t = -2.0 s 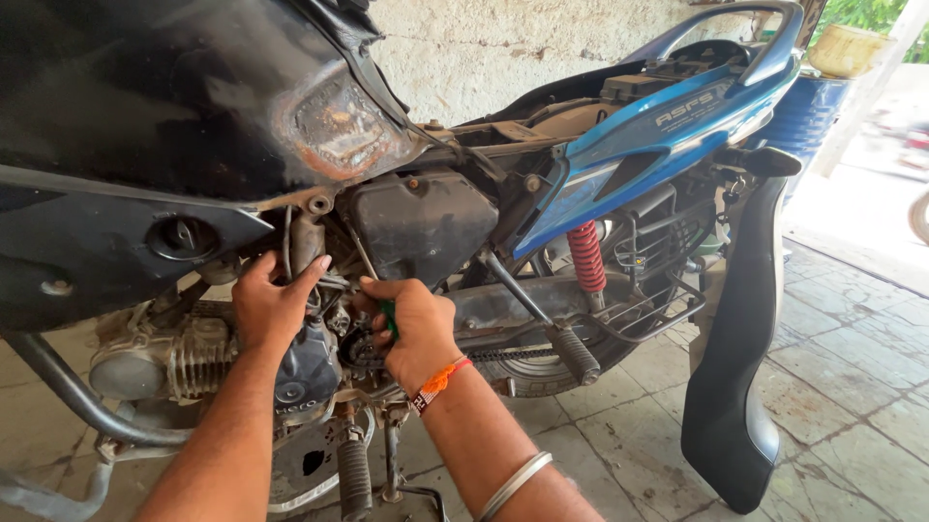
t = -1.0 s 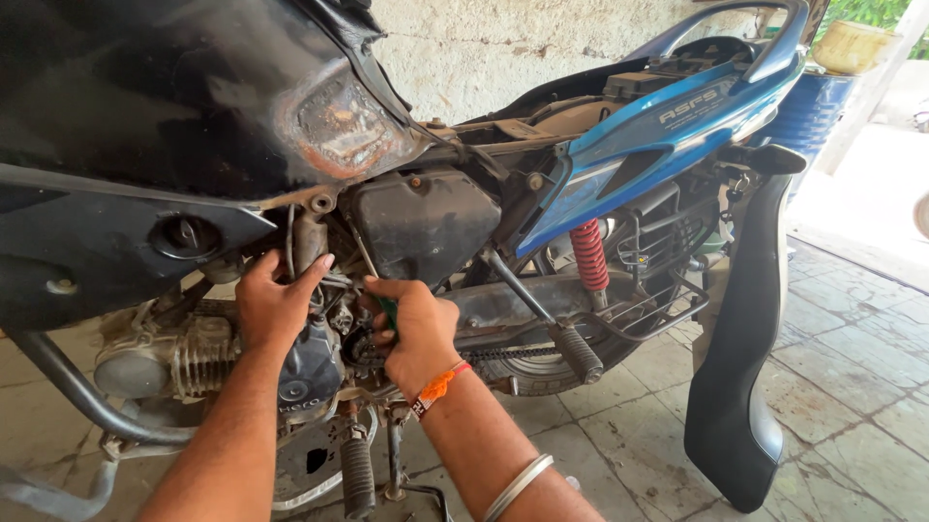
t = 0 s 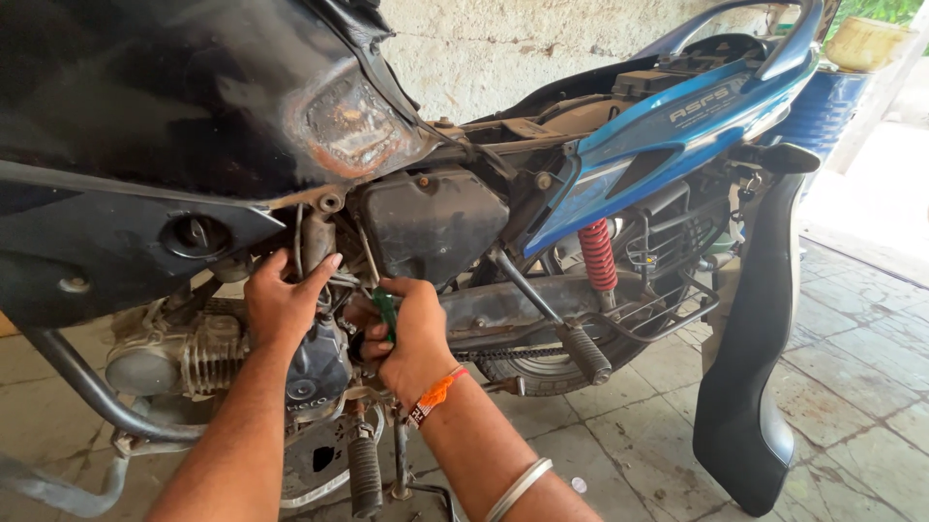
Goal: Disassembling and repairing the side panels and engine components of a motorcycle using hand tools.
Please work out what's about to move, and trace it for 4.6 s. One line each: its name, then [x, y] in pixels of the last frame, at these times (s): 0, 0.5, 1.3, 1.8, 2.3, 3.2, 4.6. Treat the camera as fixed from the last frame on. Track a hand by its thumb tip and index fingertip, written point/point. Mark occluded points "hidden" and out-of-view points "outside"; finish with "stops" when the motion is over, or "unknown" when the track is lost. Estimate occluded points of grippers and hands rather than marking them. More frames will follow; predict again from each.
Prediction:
green-handled screwdriver: [379, 289] [379, 286] [374, 288] [373, 263] [372, 254] [385, 280] [387, 247]
left hand: [335, 259]/[315, 262] [339, 259]/[308, 235] [354, 238]/[341, 216] [348, 228]/[337, 219] [360, 224]/[341, 222] stops
right hand: [382, 280]/[374, 290] [385, 276]/[376, 289] [368, 279]/[369, 293] [371, 273]/[376, 287] [357, 273]/[348, 277] [405, 254]/[406, 251] [395, 276]/[407, 280]

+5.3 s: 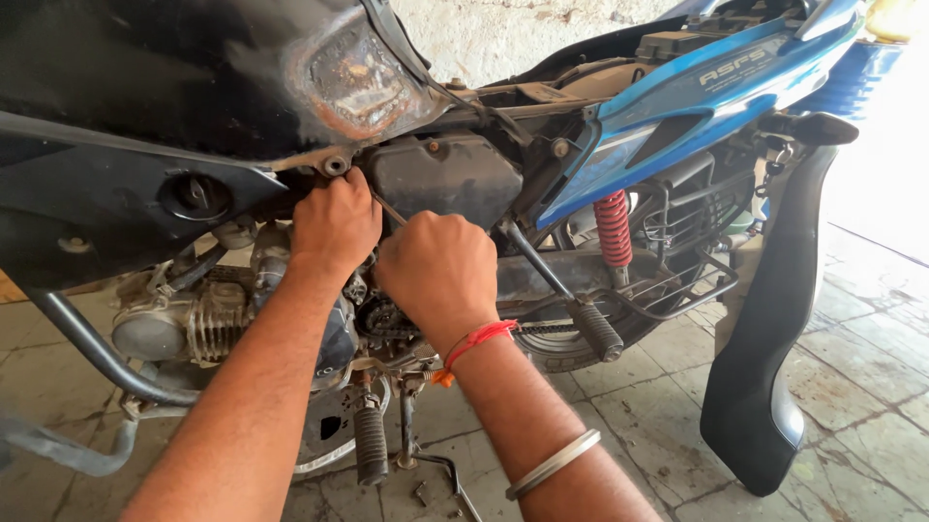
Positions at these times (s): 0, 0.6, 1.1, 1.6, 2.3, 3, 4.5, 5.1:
green-handled screwdriver: [398, 219] [388, 214] [399, 222] [407, 221] [520, 230] [533, 235] [530, 240] [531, 242]
right hand: [400, 241]/[420, 247] [400, 256]/[412, 242] [407, 251]/[421, 251] [427, 255]/[434, 226] [543, 256]/[544, 225] [557, 255]/[561, 233] [551, 261]/[556, 235] [551, 262]/[556, 237]

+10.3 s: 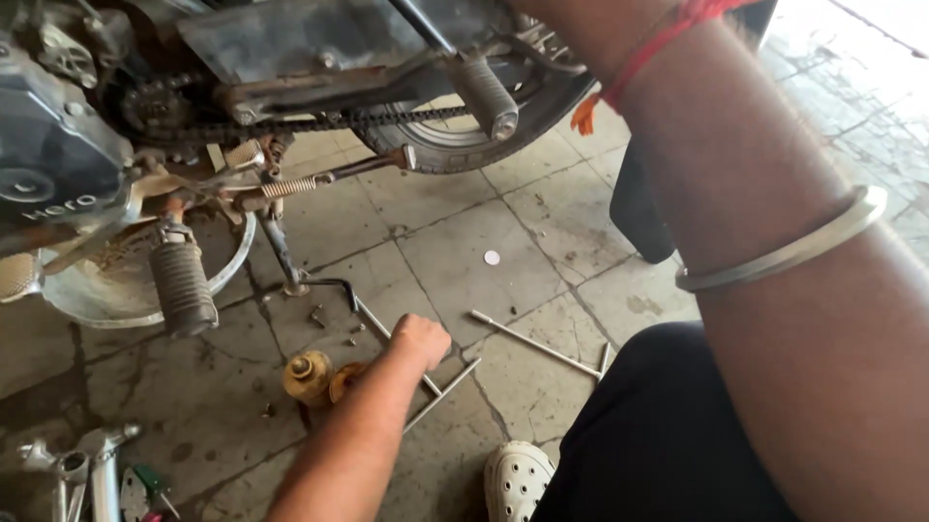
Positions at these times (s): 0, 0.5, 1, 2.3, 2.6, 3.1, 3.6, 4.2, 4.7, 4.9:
left hand: [431, 356]/[429, 349] [446, 196]/[418, 182] outside outside outside outside outside outside outside outside

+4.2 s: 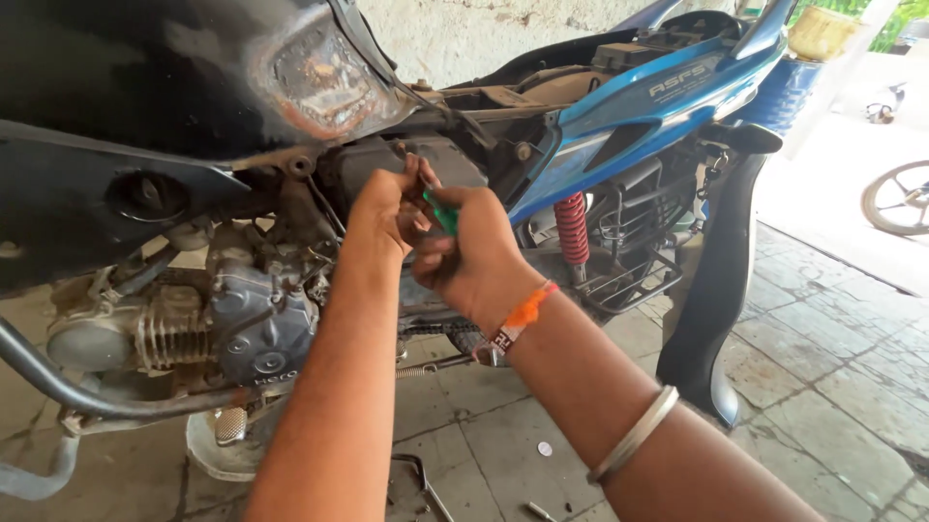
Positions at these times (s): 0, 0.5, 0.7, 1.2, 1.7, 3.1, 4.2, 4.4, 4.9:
green-handled screwdriver: [434, 206] [433, 202] [430, 184] [434, 186] [435, 188] [437, 199] [443, 198] [441, 206] [443, 213]
right hand: [419, 198]/[419, 207] [441, 194]/[440, 207] [440, 210]/[447, 213] [444, 212]/[443, 219] [444, 226]/[449, 212] [430, 218]/[438, 228] [443, 211]/[442, 230] [440, 212]/[445, 222] [444, 216]/[445, 232]

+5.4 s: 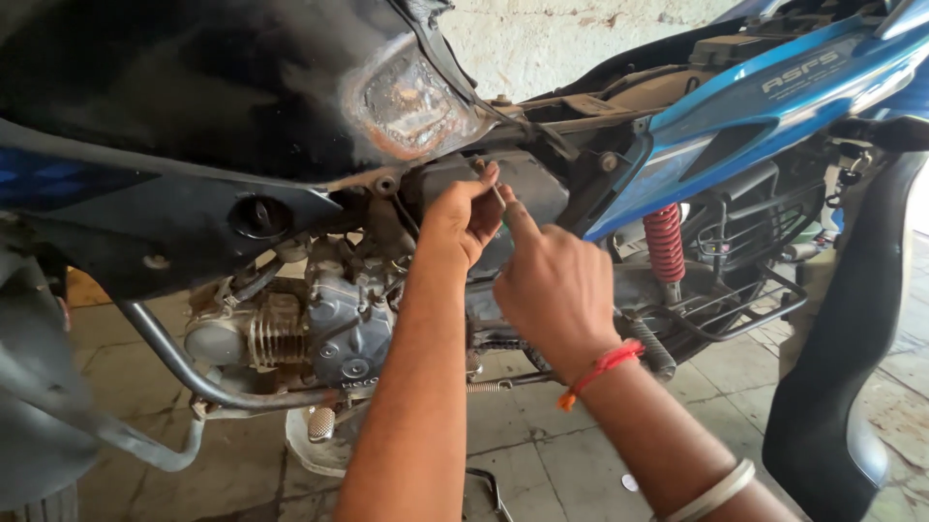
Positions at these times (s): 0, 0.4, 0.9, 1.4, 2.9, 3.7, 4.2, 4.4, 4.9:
green-handled screwdriver: [505, 206] [503, 218] [494, 224] [502, 216] [507, 205] [504, 211] [530, 183] [550, 189] [559, 193]
left hand: [491, 168]/[491, 178] [479, 172]/[493, 182] [474, 181]/[485, 186] [478, 182]/[489, 180] [472, 177]/[484, 173] [474, 170]/[480, 173] [451, 166]/[443, 152] [454, 166]/[453, 153] [448, 155]/[443, 164]
right hand: [512, 251]/[514, 211] [501, 237]/[512, 236] [493, 229]/[484, 242] [488, 225]/[518, 253] [502, 215]/[525, 233] [508, 225]/[531, 222] [541, 214]/[533, 198] [560, 206]/[554, 185] [567, 196]/[566, 183]

